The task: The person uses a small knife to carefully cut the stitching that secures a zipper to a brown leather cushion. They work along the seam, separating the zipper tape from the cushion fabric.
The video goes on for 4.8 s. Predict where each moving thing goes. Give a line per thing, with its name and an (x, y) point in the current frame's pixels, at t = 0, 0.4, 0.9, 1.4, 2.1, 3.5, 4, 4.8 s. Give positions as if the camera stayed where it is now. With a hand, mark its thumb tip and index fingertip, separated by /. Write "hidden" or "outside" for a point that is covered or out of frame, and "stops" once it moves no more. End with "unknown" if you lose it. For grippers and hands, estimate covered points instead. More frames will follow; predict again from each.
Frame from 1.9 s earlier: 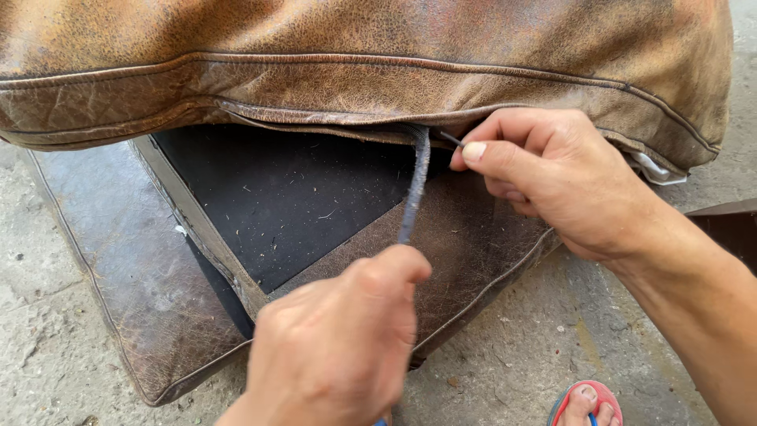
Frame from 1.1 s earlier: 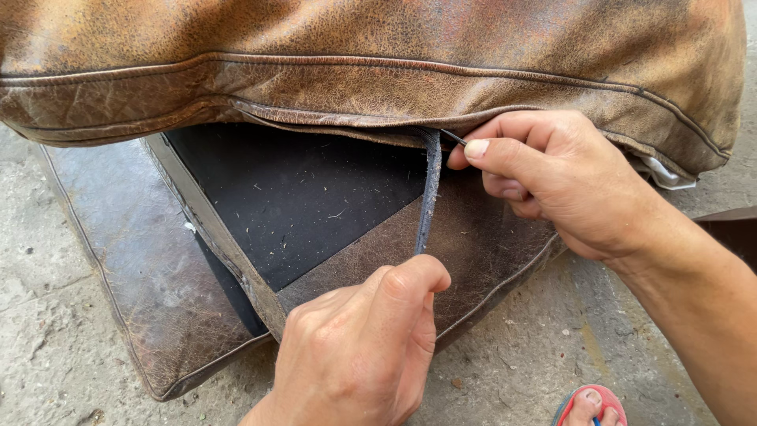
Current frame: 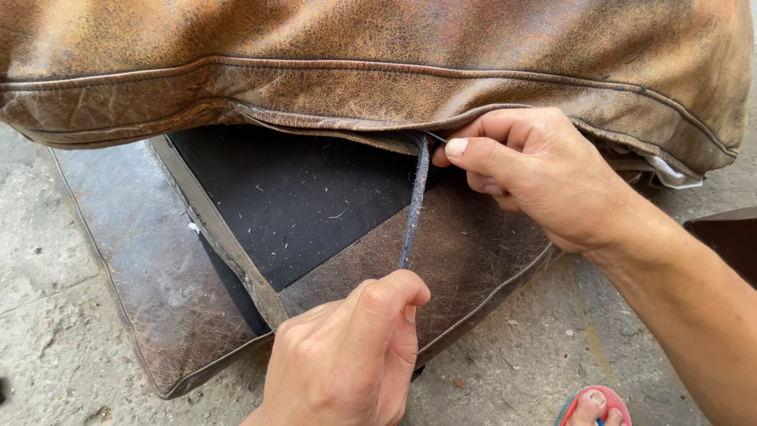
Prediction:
tan-brown leather cushion: (390, 53) (390, 53) (390, 53) (390, 53) (400, 61) (403, 92) (400, 75) (416, 57)
black zipper tape: (415, 213) (378, 213) (377, 162) (518, 194) (493, 199) (575, 322) (527, 212) (527, 212)
blue-handled thread snips: (440, 138) (445, 149) (488, 170) (519, 171) (527, 213) (611, 182) (490, 114) (510, 197)
left hand: (410, 306)/(410, 285) (342, 277)/(335, 257) (353, 176)/(352, 206) (583, 313)/(556, 288) (409, 169)/(411, 146) (582, 325)/(559, 315) (494, 257)/(514, 234) (405, 123)/(388, 117)
right hand: (456, 147)/(446, 168) (463, 162)/(448, 178) (466, 181)/(479, 141) (474, 169)/(477, 131) (489, 226)/(507, 191) (580, 170)/(553, 165) (479, 113)/(496, 94) (485, 199)/(504, 181)

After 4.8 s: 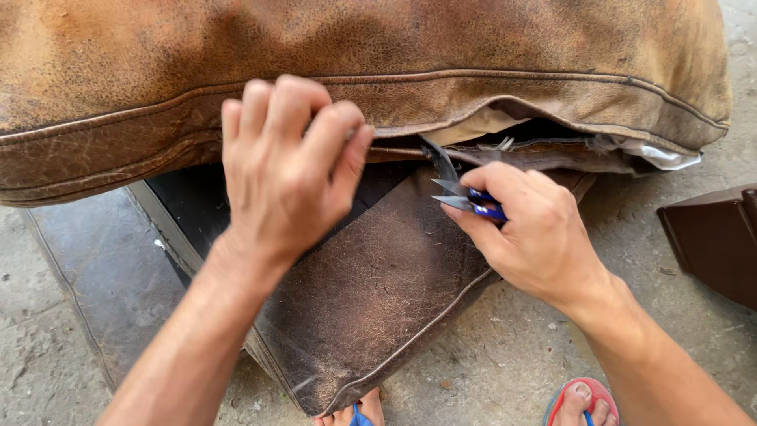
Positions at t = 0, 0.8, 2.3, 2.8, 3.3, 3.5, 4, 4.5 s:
tan-brown leather cushion: (367, 65) (359, 74) (341, 72) (336, 81) (339, 79) (336, 71) (336, 71) (334, 64)
black zipper tape: (444, 166) (444, 166) (444, 166) (444, 166) (435, 256) (416, 256) (430, 313) (425, 189)
blue-handled thread snips: (475, 202) (536, 161) hidden hidden hidden hidden (439, 177) (434, 128)
left hand: (363, 133)/(343, 129) (383, 179)/(394, 158) (421, 177)/(419, 165) (426, 205)/(419, 177) (421, 178)/(409, 170) (411, 177)/(395, 175) (417, 197)/(438, 196) (429, 203)/(440, 192)
right hand: (452, 205)/(469, 186) (494, 152)/(513, 118) (663, 188)/(648, 184) unknown

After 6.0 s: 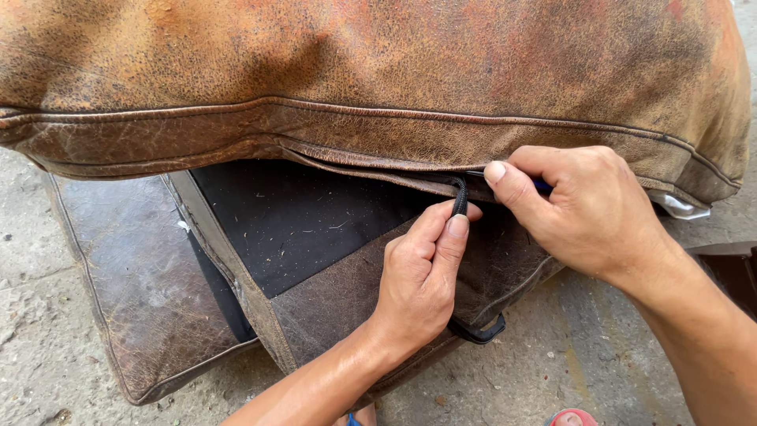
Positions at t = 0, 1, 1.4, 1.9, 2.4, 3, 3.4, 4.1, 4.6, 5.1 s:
black zipper tape: (460, 204) (458, 204) (456, 204) (455, 203) (455, 203) (455, 207) (456, 209) (455, 210) (452, 210) (447, 214)
blue-handled thread snips: (535, 182) (536, 188) (534, 190) (533, 192) (530, 194) (528, 192) (532, 193) (531, 191) (517, 187) (512, 186)
left hand: (464, 219)/(475, 210) (461, 223)/(472, 223) (461, 222)/(471, 222) (461, 222)/(469, 221) (461, 224)/(469, 223) (461, 226)/(470, 224) (463, 226)/(471, 226) (463, 229)/(471, 228) (461, 229)/(467, 230) (455, 232)/(463, 240)
right hand: (495, 169)/(511, 185) (497, 177)/(508, 180) (497, 178)/(509, 182) (492, 175)/(502, 181) (491, 177)/(498, 185) (489, 176)/(499, 181) (488, 176)/(497, 182) (488, 173)/(498, 182) (478, 170)/(492, 181) (479, 172)/(493, 183)

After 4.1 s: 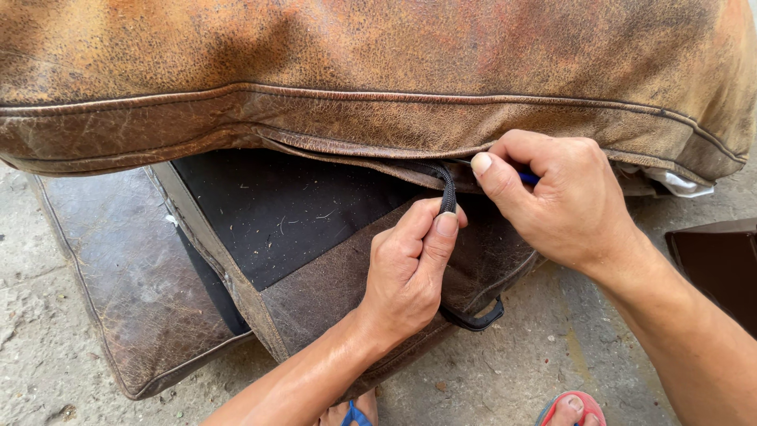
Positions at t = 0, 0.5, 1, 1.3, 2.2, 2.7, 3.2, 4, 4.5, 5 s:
black zipper tape: (448, 199) (445, 199) (442, 203) (438, 209) (489, 239) (474, 241) (432, 223) (411, 231) (396, 229) (392, 230)
blue-handled thread snips: (523, 176) (509, 173) (503, 172) (501, 193) (528, 207) (510, 216) (486, 223) (460, 208) (467, 217) (467, 217)
left hand: (453, 218)/(462, 217) (451, 218)/(458, 218) (444, 221)/(454, 229) (446, 230)/(461, 236) (521, 267)/(517, 232) (504, 272)/(501, 242) (428, 243)/(440, 252) (388, 231)/(405, 267) (372, 233)/(388, 270) (364, 233)/(382, 272)
right hand: (478, 159)/(490, 168) (467, 155)/(483, 167) (468, 158)/(485, 169) (480, 190)/(492, 169) (487, 208)/(499, 170) (476, 214)/(487, 185) (460, 215)/(476, 190) (458, 214)/(470, 198) (444, 209)/(460, 186) (443, 206)/(461, 184)

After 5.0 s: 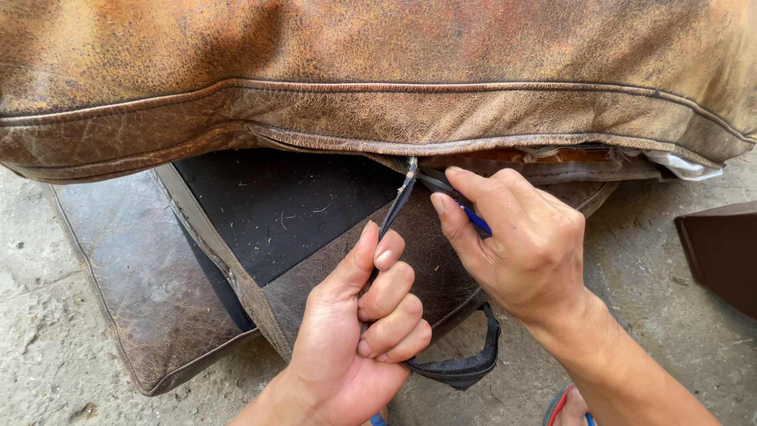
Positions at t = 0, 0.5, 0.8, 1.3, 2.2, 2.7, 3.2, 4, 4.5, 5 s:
black zipper tape: (389, 222) (388, 221) (391, 229) (411, 229) (461, 221) (456, 219) (464, 208) (479, 194) (548, 59) (557, 16)
blue-handled thread snips: (464, 207) (466, 205) (469, 197) (464, 201) (472, 191) (454, 192) (463, 184) (537, 201) (642, 59) (491, 127)
left hand: (363, 227)/(380, 264) (362, 227)/(378, 265) (367, 235)/(386, 276) (387, 244)/(411, 282) (463, 240)/(488, 275) (466, 237)/(489, 268) (471, 224)/(497, 256) (534, 274)/(522, 289) (488, 99)/(459, 84) (503, 50)/(452, 61)
right hand: (441, 197)/(456, 174) (440, 191)/(455, 168) (441, 184)/(457, 175) (434, 187)/(451, 174) (444, 191)/(459, 175) (427, 195)/(446, 174) (436, 189)/(456, 172) (507, 224)/(518, 196) (592, 74)/(626, 41) (480, 141)/(480, 113)

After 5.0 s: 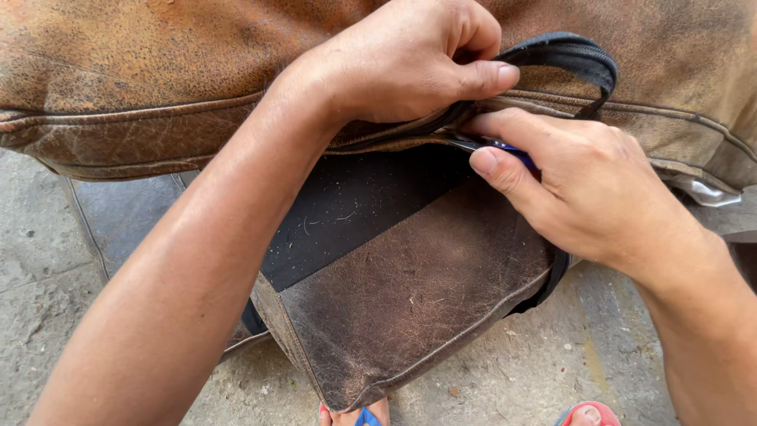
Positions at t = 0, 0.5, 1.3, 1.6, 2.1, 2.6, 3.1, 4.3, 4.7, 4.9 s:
tan-brown leather cushion: (378, 73) (378, 73) (378, 73) (378, 73) (366, 98) (369, 108) (382, 111) (356, 119) stops
black zipper tape: (568, 50) (563, 31) (561, 52) (534, 135) stops
blue-handled thread snips: (499, 150) (458, 157) (493, 160) (442, 171) (497, 193) (476, 193) (486, 192) (458, 194) stops
left hand: (514, 78)/(464, 85) (513, 60)/(470, 76) (523, 82)/(489, 81) (415, 158)/(393, 180) (400, 182)/(408, 196) (396, 190)/(401, 198) (401, 189)/(406, 198) (399, 193)/(405, 200) stops
right hand: (487, 164)/(489, 136) (473, 163)/(480, 172) (448, 160)/(453, 162) (458, 168)/(468, 173) (457, 186)/(460, 179) (450, 199)/(463, 178) (458, 193)/(471, 178) (429, 192)/(446, 177) (427, 194)/(443, 182) (423, 193)/(439, 182)

